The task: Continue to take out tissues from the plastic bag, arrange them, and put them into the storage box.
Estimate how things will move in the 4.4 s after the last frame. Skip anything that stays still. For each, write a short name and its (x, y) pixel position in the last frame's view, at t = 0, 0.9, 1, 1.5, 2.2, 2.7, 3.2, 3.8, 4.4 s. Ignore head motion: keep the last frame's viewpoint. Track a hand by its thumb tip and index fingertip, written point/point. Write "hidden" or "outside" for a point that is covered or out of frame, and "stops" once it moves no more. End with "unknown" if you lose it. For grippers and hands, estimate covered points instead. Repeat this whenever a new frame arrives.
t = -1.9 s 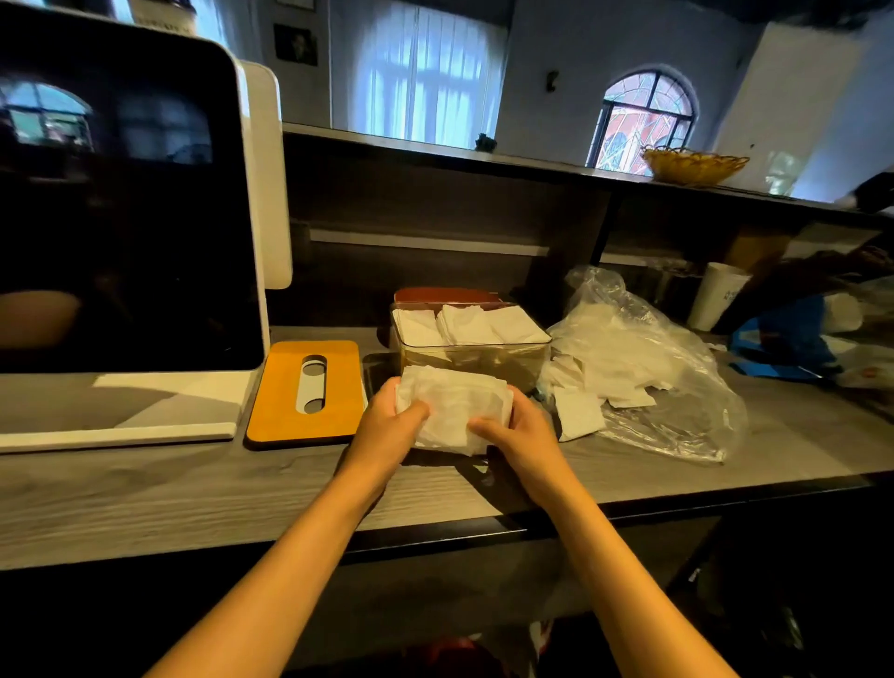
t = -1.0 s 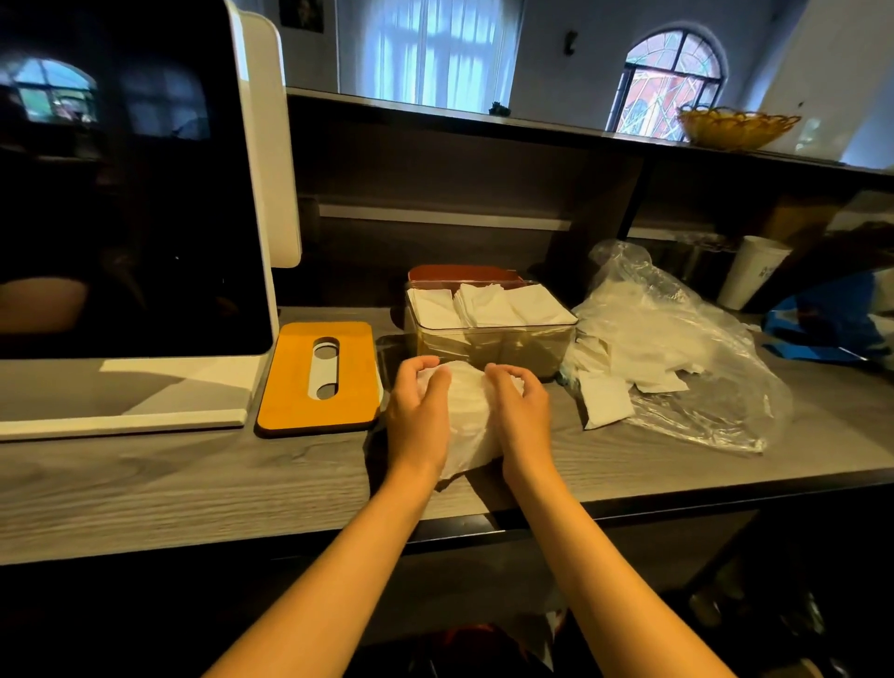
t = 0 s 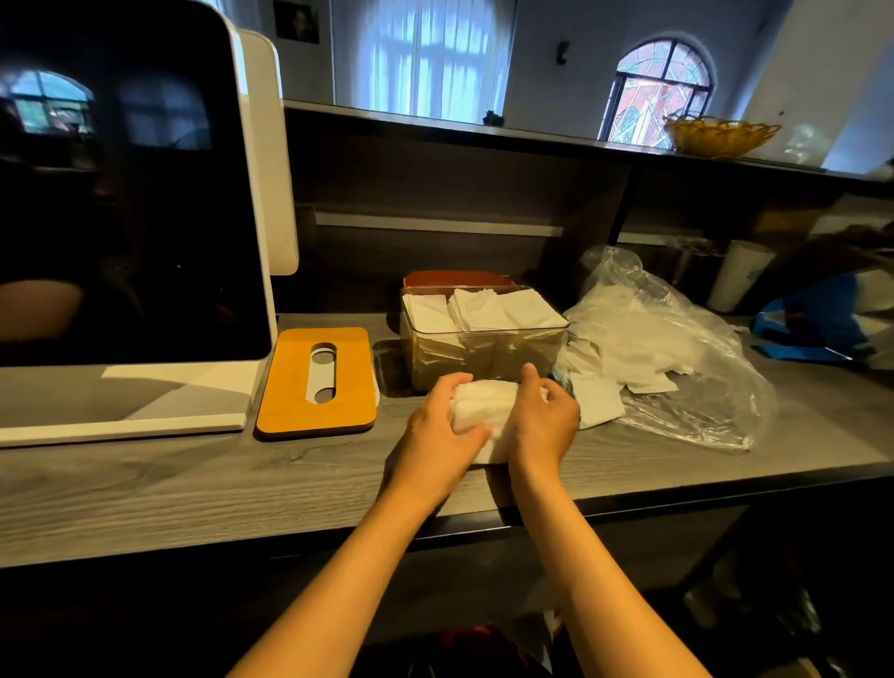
stack of white tissues: (485, 415) (455, 422) (458, 423) (474, 440) (494, 409) (484, 348) (442, 278) (430, 304) (437, 306)
left hand: (487, 423)/(471, 372) (417, 382)/(416, 368) (432, 379)/(430, 367) (461, 381)/(465, 390) (472, 386)/(464, 373) (483, 351)/(483, 345) (387, 283)/(398, 282) (386, 297)/(408, 290) (399, 264)/(418, 256)
right hand: (531, 366)/(511, 396) (479, 376)/(470, 385) (460, 377)/(455, 390) (499, 367)/(488, 411) (515, 399)/(516, 382) (506, 336)/(495, 339) (456, 269)/(465, 277) (419, 287)/(414, 278) (434, 278)/(425, 281)

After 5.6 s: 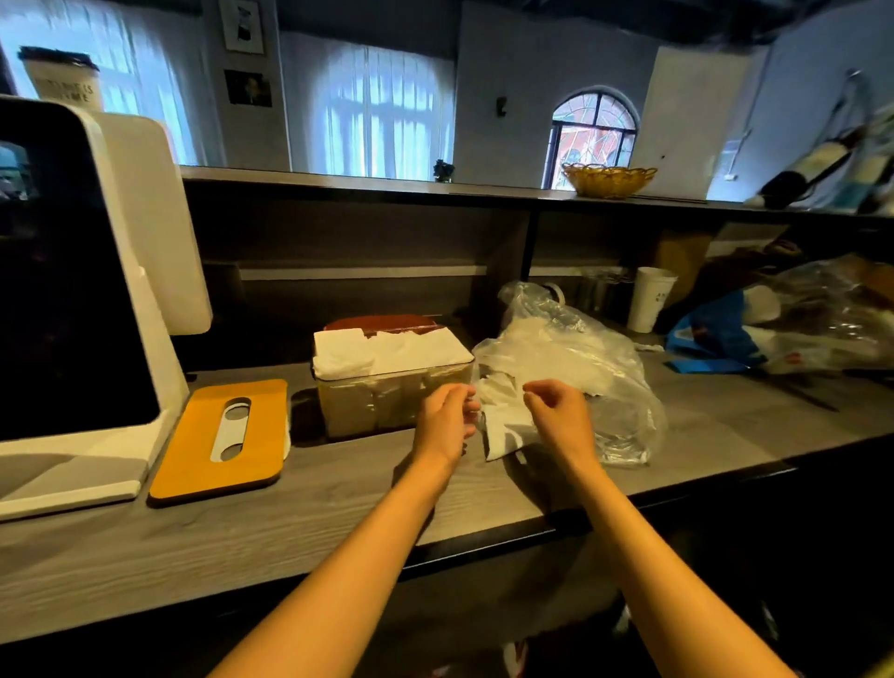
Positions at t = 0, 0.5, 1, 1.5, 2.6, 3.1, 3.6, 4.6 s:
bunch of folded white tissues: (508, 429) (523, 424) (468, 417) (474, 415) (483, 410) (492, 408) (496, 411) (484, 414)
left hand: (465, 387)/(484, 394) (507, 398)/(501, 393) (459, 405)/(480, 397) (468, 409)/(487, 399) (461, 381)/(496, 382) (448, 375)/(495, 385) (493, 402)/(492, 390) (467, 386)/(465, 381)
right hand: (526, 394)/(518, 389) (536, 405)/(531, 405) (543, 389)/(540, 377) (490, 399)/(494, 385) (561, 321)/(546, 326) (517, 337)/(507, 347) (508, 377)/(514, 386) (502, 401)/(505, 411)

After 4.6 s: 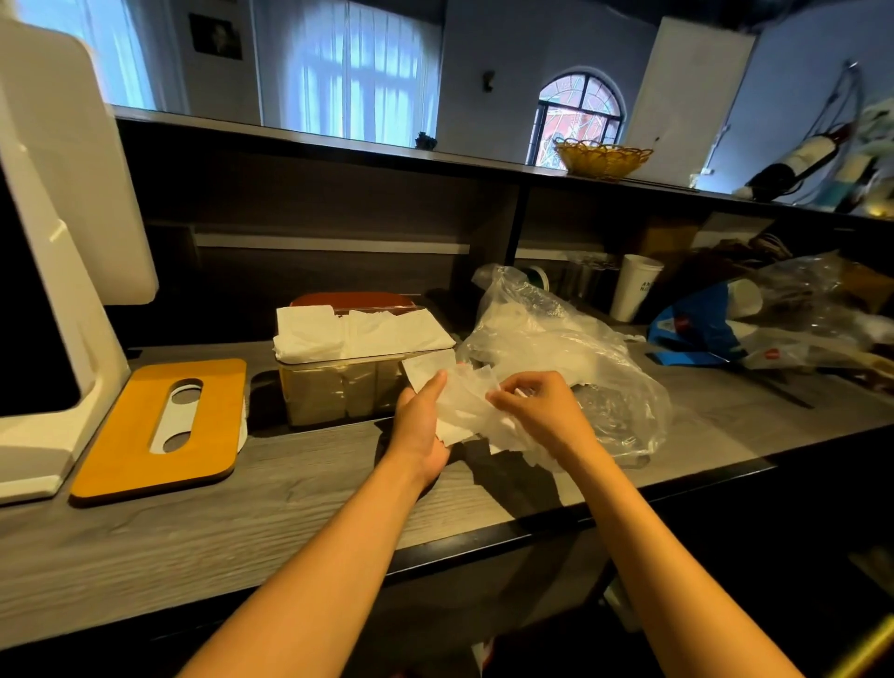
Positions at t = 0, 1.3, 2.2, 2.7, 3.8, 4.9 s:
bunch of folded white tissues: (464, 405) (474, 415) (477, 411) (478, 399) (478, 421) (486, 427)
left hand: (446, 374)/(444, 368) (443, 372)/(487, 388) (460, 373)/(491, 378) (458, 383)/(458, 384) (457, 389)/(479, 392) (459, 384)/(491, 393)
right hand: (484, 391)/(487, 403) (504, 363)/(497, 366) (498, 364)/(497, 346) (506, 374)/(506, 377) (479, 401)/(483, 377) (502, 368)/(492, 369)

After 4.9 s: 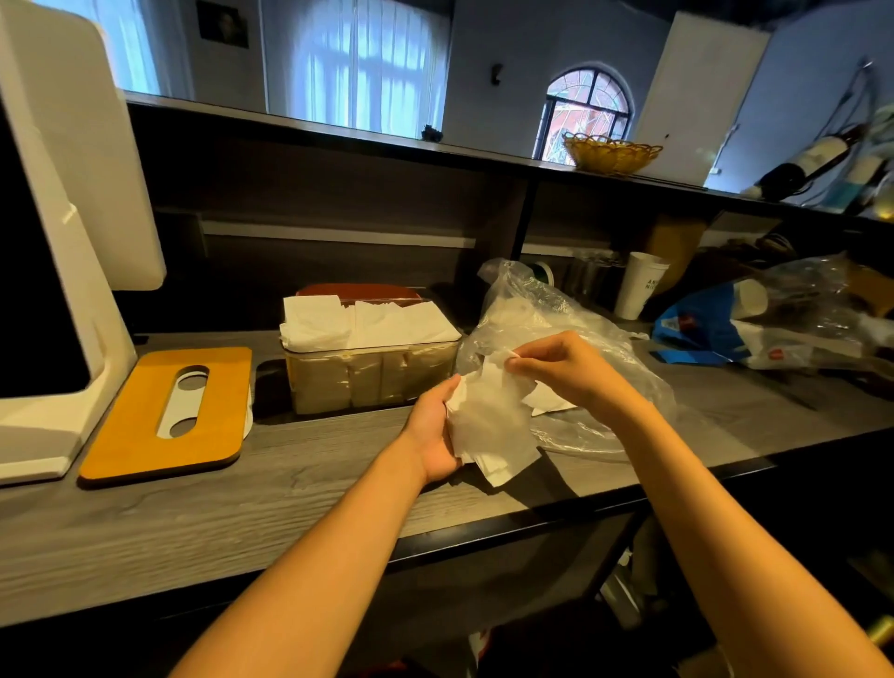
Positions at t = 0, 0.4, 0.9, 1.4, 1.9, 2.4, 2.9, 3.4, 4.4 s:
bunch of folded white tissues: (490, 419) (494, 408) (496, 434) (497, 439) (494, 432) (488, 430) (496, 428) stops
left hand: (464, 376)/(496, 385) (450, 363)/(496, 384) (491, 388)/(509, 396) (485, 409)/(499, 401) (475, 394)/(500, 397) (474, 406)/(486, 403) (470, 382)/(498, 390) (487, 402)/(492, 391) (465, 370)/(505, 381)
right hand: (508, 361)/(497, 361) (516, 315)/(503, 317) (487, 360)/(471, 357) (515, 339)/(508, 335) (501, 380)/(482, 384) (496, 487)/(498, 472) (510, 386)/(506, 376) (507, 369)/(507, 358) (488, 372)/(483, 388)

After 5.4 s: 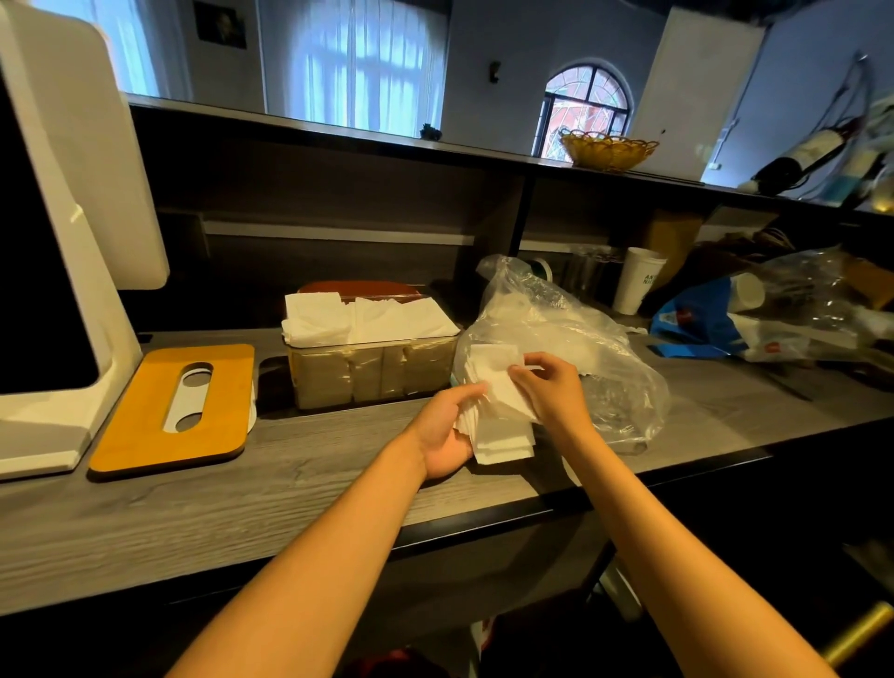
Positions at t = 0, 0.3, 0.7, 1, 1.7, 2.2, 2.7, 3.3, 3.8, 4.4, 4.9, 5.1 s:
bunch of folded white tissues: (499, 405) (500, 399) (504, 397) (500, 391) (493, 392) (502, 384) (508, 387) (507, 385) (498, 390) (491, 391) (489, 411) (452, 412)
left hand: (486, 389)/(505, 385) (489, 393)/(503, 380) (486, 393)/(502, 377) (479, 384)/(498, 377) (473, 381)/(481, 366) (468, 381)/(474, 372) (475, 388)/(476, 368) (457, 365)/(477, 362) (485, 374)/(500, 373) (473, 369)/(498, 371) (486, 409)/(487, 365) (438, 403)/(434, 374)
right hand: (511, 364)/(509, 362) (507, 363)/(504, 364) (537, 351)/(530, 354) (570, 336)/(562, 343) (515, 373)/(517, 370) (550, 370)/(543, 378) (560, 364)/(547, 362) (543, 356)/(543, 344) (502, 351)/(498, 350) (512, 358)/(502, 359) (494, 385)/(500, 356) (471, 406)/(480, 370)

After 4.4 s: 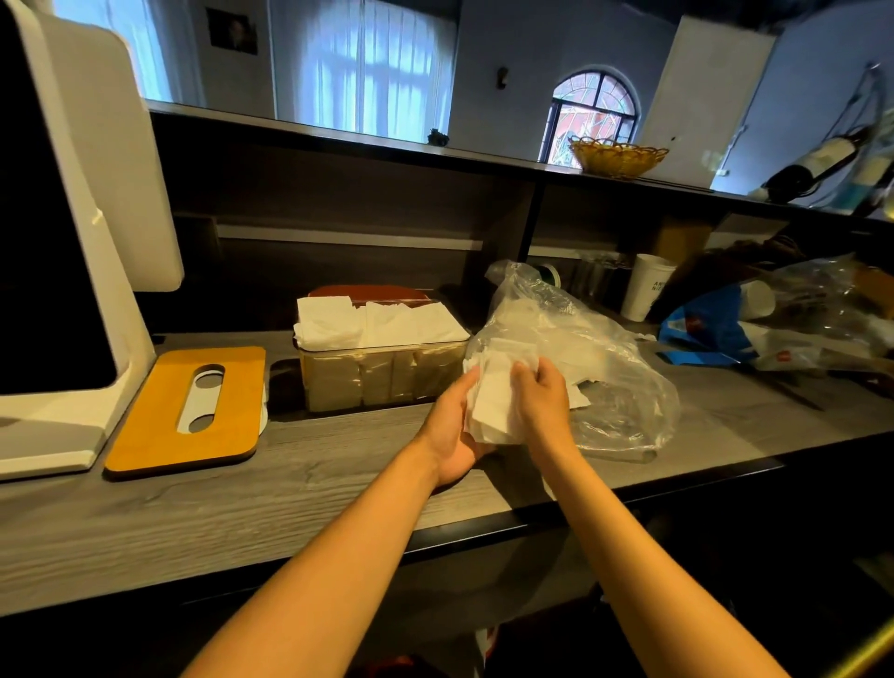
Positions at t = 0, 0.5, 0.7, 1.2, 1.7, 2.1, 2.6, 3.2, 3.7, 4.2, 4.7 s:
bunch of folded white tissues: (500, 396) (497, 417) (460, 417) (379, 427) (373, 430) (375, 434) (371, 441) (360, 397) (389, 312) (383, 306) (387, 319)
left hand: (482, 374)/(506, 376) (495, 414)/(496, 370) (447, 407)/(444, 378) (356, 390)/(354, 393) (336, 390)/(342, 393) (351, 392)/(354, 401) (347, 392)/(359, 420) (349, 366)/(343, 364) (366, 296)/(361, 282) (327, 250)/(321, 271) (317, 252)/(316, 275)
right hand: (520, 363)/(511, 364) (503, 389)/(509, 361) (480, 410)/(490, 375) (396, 390)/(413, 374) (404, 387)/(404, 400) (393, 389)/(386, 412) (389, 389)/(379, 426) (378, 381)/(371, 370) (399, 309)/(412, 301) (385, 300)/(400, 299) (395, 267)/(403, 267)

